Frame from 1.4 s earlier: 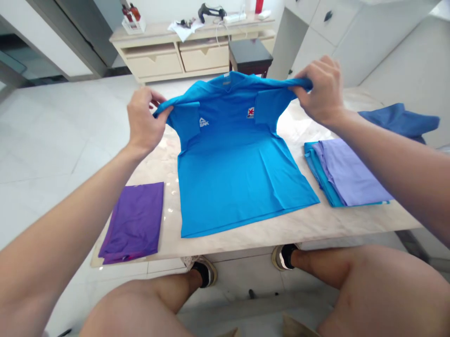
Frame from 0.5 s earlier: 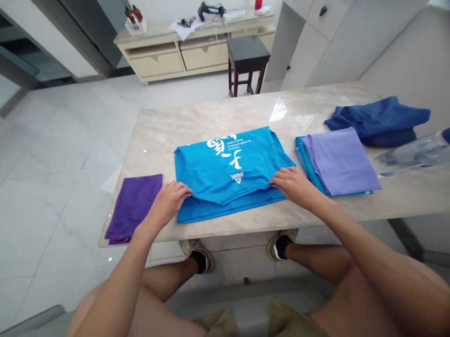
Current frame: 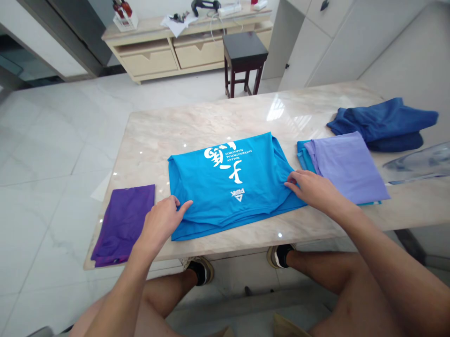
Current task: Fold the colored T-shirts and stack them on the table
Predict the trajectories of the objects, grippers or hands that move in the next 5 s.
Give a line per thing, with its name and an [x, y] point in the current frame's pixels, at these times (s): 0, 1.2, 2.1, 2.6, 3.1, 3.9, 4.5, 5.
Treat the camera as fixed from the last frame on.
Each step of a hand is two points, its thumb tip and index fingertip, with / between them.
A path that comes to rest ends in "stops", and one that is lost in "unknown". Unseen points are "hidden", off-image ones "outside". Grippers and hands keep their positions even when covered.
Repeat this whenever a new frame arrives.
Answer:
bright blue T-shirt with white print: [233, 185] [231, 190] [230, 193] [244, 215] [216, 215] [212, 211] [211, 209] [216, 214]
left hand: [189, 201]/[178, 210] [263, 224]/[262, 221] [292, 218]/[284, 212] [298, 260]/[295, 267] [220, 228]/[219, 223] [179, 218]/[182, 230] [181, 212]/[181, 207] [184, 219]/[180, 223]
right hand: [285, 183]/[287, 184] [291, 201]/[297, 203] [290, 188]/[297, 192] [293, 173]/[299, 182] [237, 147]/[239, 162] [199, 162]/[199, 157] [246, 186]/[246, 187] [250, 188]/[250, 190]

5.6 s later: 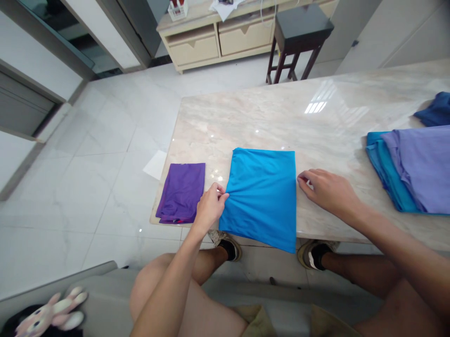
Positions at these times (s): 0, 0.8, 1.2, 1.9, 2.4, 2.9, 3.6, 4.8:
bright blue T-shirt with white print: [260, 198] [258, 197] [258, 195] [259, 196] [258, 195] [259, 198] [271, 191] [278, 196]
left hand: [225, 195]/[224, 194] [236, 148]/[235, 150] [232, 148]/[231, 144] [232, 190]/[232, 176] [230, 174]/[227, 181] [248, 181]/[238, 185] [243, 172]/[238, 173] [241, 191]/[238, 194]
right hand: [298, 179]/[298, 183] [283, 152]/[282, 151] [291, 148]/[289, 149] [285, 198]/[281, 184] [289, 181]/[292, 188] [280, 192]/[295, 200] [309, 173]/[308, 178] [317, 183]/[315, 186]

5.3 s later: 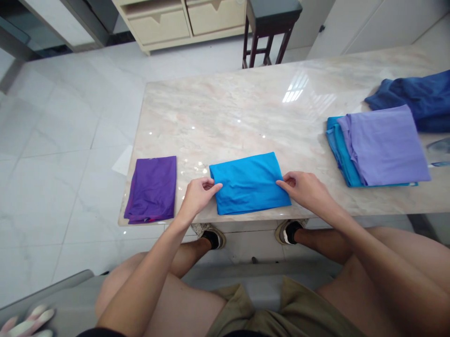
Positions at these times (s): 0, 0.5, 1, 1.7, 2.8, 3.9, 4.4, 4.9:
left hand: [224, 184]/[216, 187] [228, 186]/[220, 188] [232, 193]/[225, 194] [225, 184]/[218, 193] [220, 191]/[215, 189] [229, 178]/[226, 166] [233, 188]/[232, 168] [235, 170]/[228, 162]
right hand: [277, 181]/[282, 186] [276, 190]/[285, 196] [277, 203]/[297, 207] [279, 179]/[282, 182] [281, 167]/[280, 172] [255, 184]/[251, 167] [262, 206]/[261, 181] [271, 246]/[265, 240]

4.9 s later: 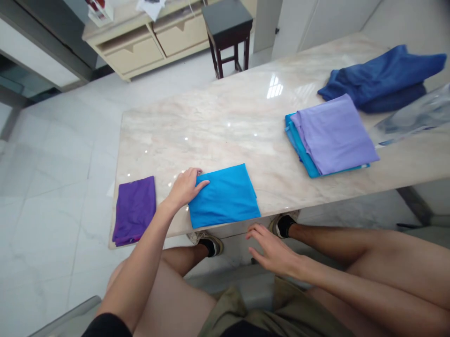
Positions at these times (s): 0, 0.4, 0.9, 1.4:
bright blue T-shirt with white print: [224, 197] [233, 217] [209, 324] [87, 290]
left hand: [207, 180]/[202, 173] [218, 223]/[211, 223] outside/[194, 301] [24, 321]/[62, 270]
right hand: [250, 247]/[245, 242] [242, 259]/[229, 237] [224, 310]/[214, 290] [80, 297]/[116, 253]

